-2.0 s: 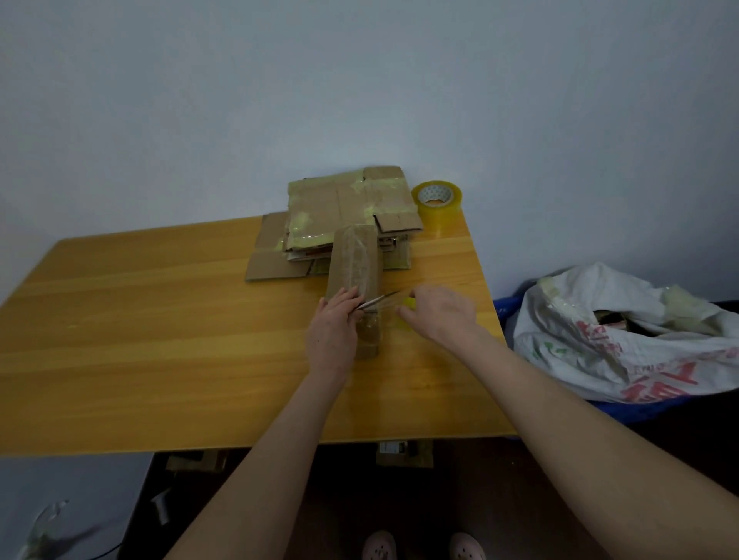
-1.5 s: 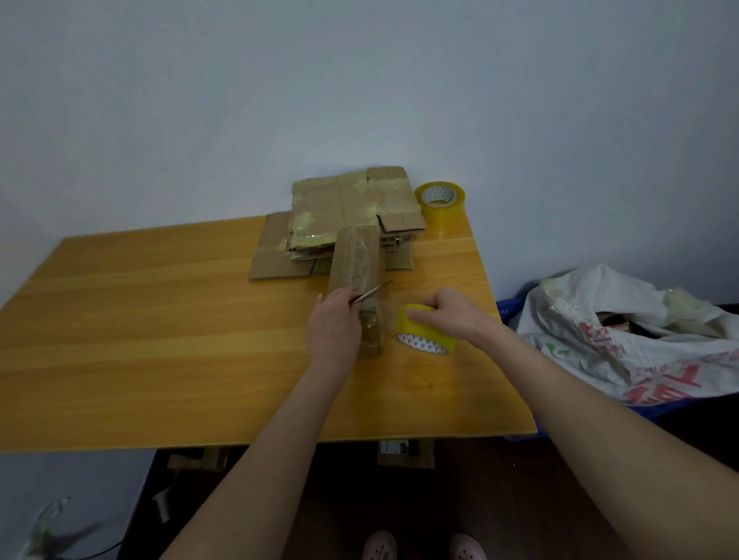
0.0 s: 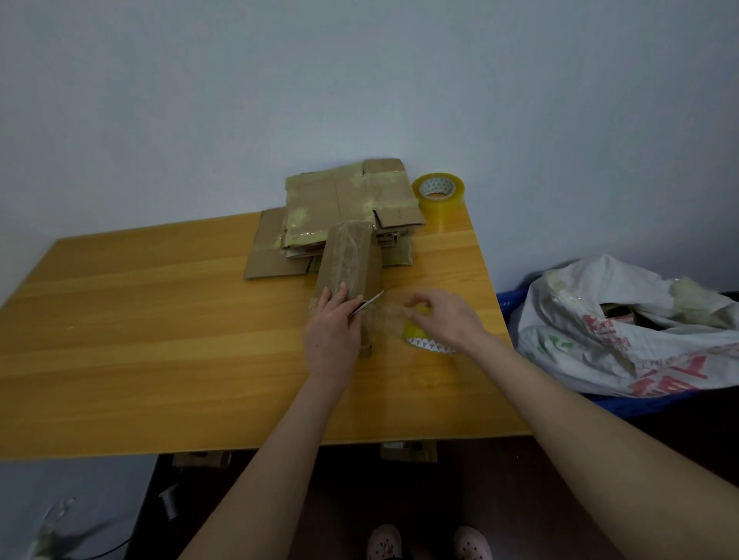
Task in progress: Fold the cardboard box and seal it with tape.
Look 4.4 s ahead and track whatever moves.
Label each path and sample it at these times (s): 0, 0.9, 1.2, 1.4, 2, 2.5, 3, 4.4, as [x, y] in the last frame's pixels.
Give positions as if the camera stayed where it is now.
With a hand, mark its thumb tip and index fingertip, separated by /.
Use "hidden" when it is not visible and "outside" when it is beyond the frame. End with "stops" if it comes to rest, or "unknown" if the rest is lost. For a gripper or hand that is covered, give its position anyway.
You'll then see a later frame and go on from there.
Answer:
yellow packing tape roll: [431, 331] [421, 337] [418, 337] [423, 341] [425, 337] [421, 333] [437, 331] [447, 343]
slim utility knife: [361, 307] [370, 329] [351, 342] [340, 350] [310, 370] [287, 375] stops
left hand: [359, 312]/[358, 296] [354, 337]/[370, 313] [355, 330]/[371, 326] [353, 337]/[370, 316] [306, 368]/[307, 364] [338, 363]/[337, 363] [421, 300]/[416, 284] [316, 293]/[321, 283]
right hand: [402, 308]/[404, 298] [398, 301]/[403, 309] [394, 297]/[397, 304] [395, 301]/[404, 308] [415, 289]/[421, 302] [419, 289]/[421, 296] [429, 292]/[433, 297] [427, 341]/[425, 335]

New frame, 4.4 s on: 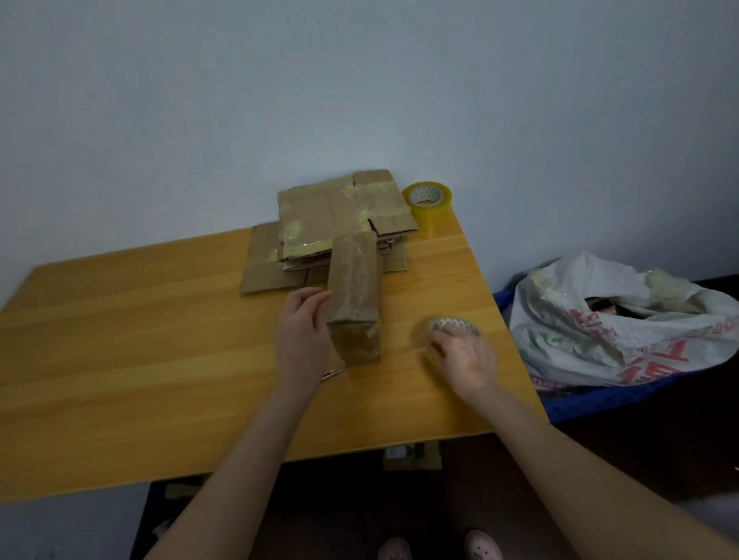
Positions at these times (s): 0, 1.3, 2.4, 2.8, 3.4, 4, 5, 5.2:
small brown cardboard box: [354, 294] [352, 297] [345, 300] [354, 312] [342, 318] [344, 315] [359, 315] [357, 318]
yellow packing tape roll: [451, 342] [442, 353] [442, 353] [442, 353] [442, 353] [442, 353] [423, 285] [410, 262]
left hand: [324, 301]/[328, 291] [321, 313]/[322, 304] [333, 324]/[331, 252] [285, 329]/[281, 316] [272, 343]/[268, 326] [355, 364]/[330, 304] [379, 358]/[364, 298] [383, 279]/[350, 229]
right hand: [432, 341]/[429, 336] [362, 310]/[377, 290] [369, 300]/[341, 244] [330, 302]/[358, 266] [311, 303]/[351, 271] [348, 331]/[358, 295] [422, 288]/[426, 283] [410, 265]/[414, 260]

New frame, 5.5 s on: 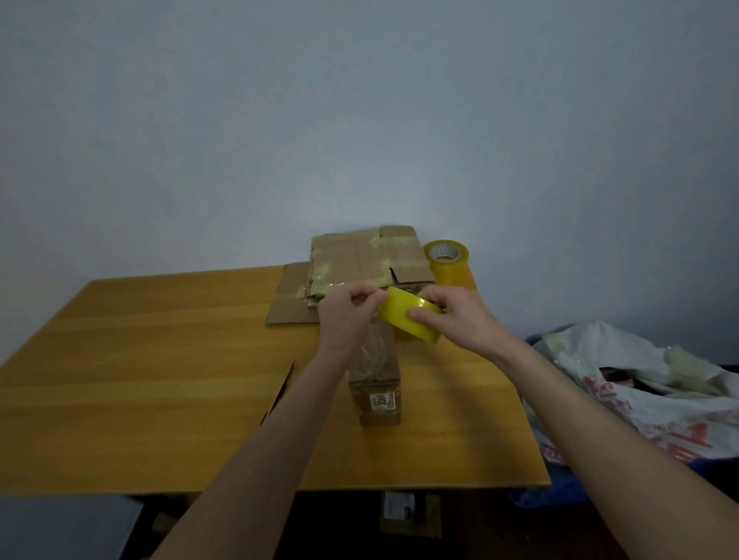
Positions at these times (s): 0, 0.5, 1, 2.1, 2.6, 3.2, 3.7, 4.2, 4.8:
small brown cardboard box: [375, 360] [375, 360] [375, 360] [375, 360] [375, 360] [365, 345] [364, 344] [359, 342] [365, 341]
yellow packing tape roll: [411, 314] [434, 338] [459, 372] [423, 375] [409, 376] [416, 392] [435, 375] [421, 372] [416, 375]
left hand: [382, 293]/[382, 294] [337, 315]/[343, 323] [319, 358]/[323, 368] [334, 367]/[337, 372] [323, 365]/[313, 354] [355, 387]/[375, 360] [353, 382]/[374, 361] [349, 372]/[360, 358] [264, 406]/[264, 406]
right hand: [404, 311]/[416, 317] [430, 333]/[454, 343] [442, 365]/[445, 370] [403, 363]/[415, 355] [388, 365]/[403, 360] [415, 392]/[413, 383] [421, 368]/[424, 347] [408, 366]/[402, 349] [399, 353]/[399, 354]

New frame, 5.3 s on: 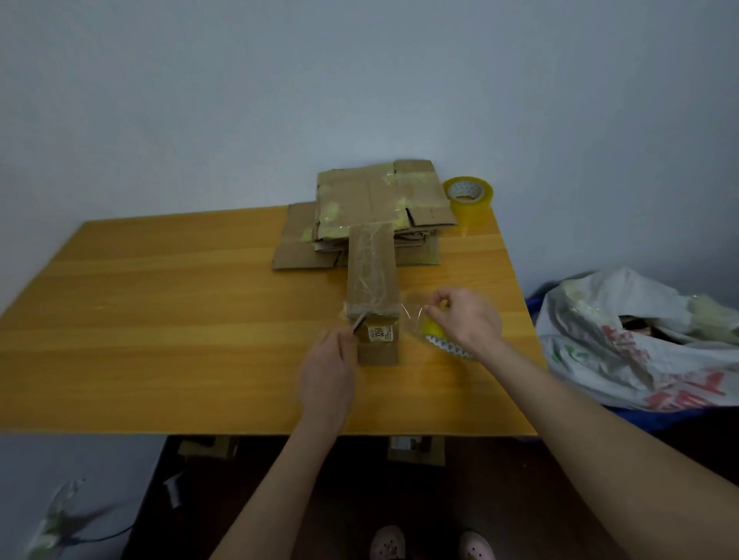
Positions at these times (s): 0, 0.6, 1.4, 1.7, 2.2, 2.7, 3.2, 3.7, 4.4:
yellow packing tape roll: [450, 334] [451, 339] [450, 330] [451, 336] [440, 326] [450, 332] [421, 343] [448, 332] [483, 327]
slim utility knife: [351, 333] [418, 336] [418, 333] [412, 332] [409, 334] [347, 369] [316, 342] stops
left hand: [347, 329]/[353, 335] [403, 344]/[412, 310] [402, 335]/[413, 310] [394, 334]/[407, 308] [390, 332]/[407, 313] [340, 360]/[345, 356] [396, 314]/[389, 280] [385, 298]/[383, 283] [393, 317]/[389, 289]
right hand: [424, 301]/[429, 306] [433, 301]/[433, 305] [433, 297]/[434, 305] [435, 302]/[435, 308] [425, 289]/[424, 296] [438, 290]/[441, 297] [414, 308]/[415, 311] [433, 311]/[429, 316] [472, 301]/[468, 307]

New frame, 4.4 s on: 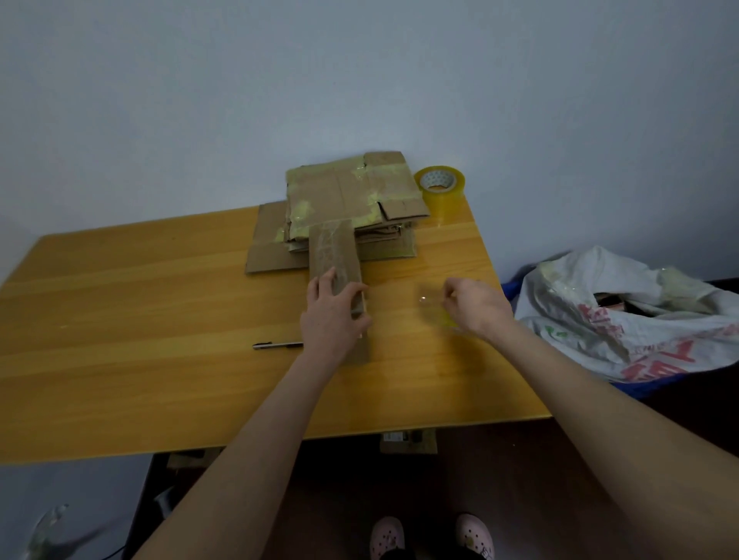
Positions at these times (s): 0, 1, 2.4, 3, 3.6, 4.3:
yellow packing tape roll: [461, 318] [446, 309] [418, 290] [428, 293] [433, 332] [432, 336]
left hand: [369, 315]/[364, 287] [400, 278]/[400, 277] [391, 274]/[391, 277] [404, 278]/[401, 278] [311, 279]/[318, 279] [339, 320]/[308, 294]
right hand: [447, 292]/[444, 298] [427, 300]/[430, 278] [412, 283]/[412, 261] [415, 290]/[413, 265] [419, 318]/[420, 316] [357, 318]/[372, 286]

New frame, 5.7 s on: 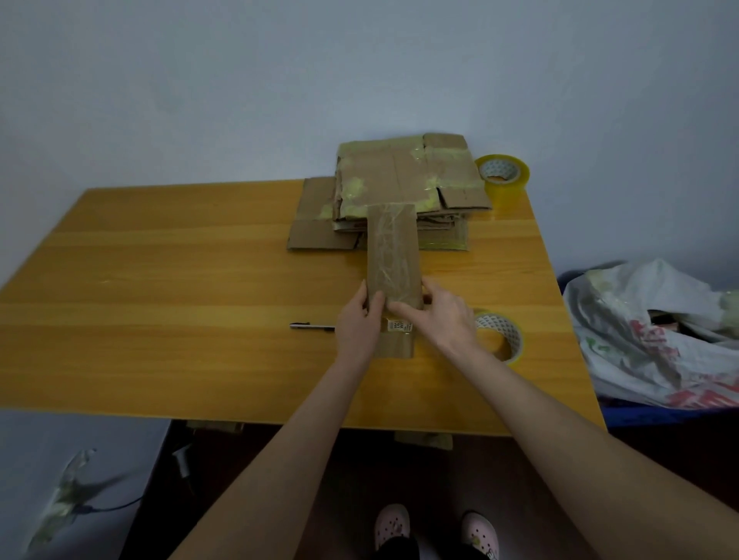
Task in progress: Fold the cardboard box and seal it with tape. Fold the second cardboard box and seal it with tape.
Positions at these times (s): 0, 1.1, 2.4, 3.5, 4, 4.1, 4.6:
small brown cardboard box: [394, 277] [381, 277] [133, 237] [61, 209] stops
left hand: [379, 290]/[367, 276] [390, 281]/[343, 263] [83, 267]/[94, 264] [30, 225]/[24, 209] [135, 210]/[138, 187] [156, 208]/[160, 184] [300, 223]/[306, 194]
right hand: [388, 300]/[418, 279] [412, 289]/[406, 275] [153, 247]/[162, 249] [75, 222]/[101, 209] [156, 209]/[172, 189] [177, 208]/[193, 187] [320, 218]/[335, 197]

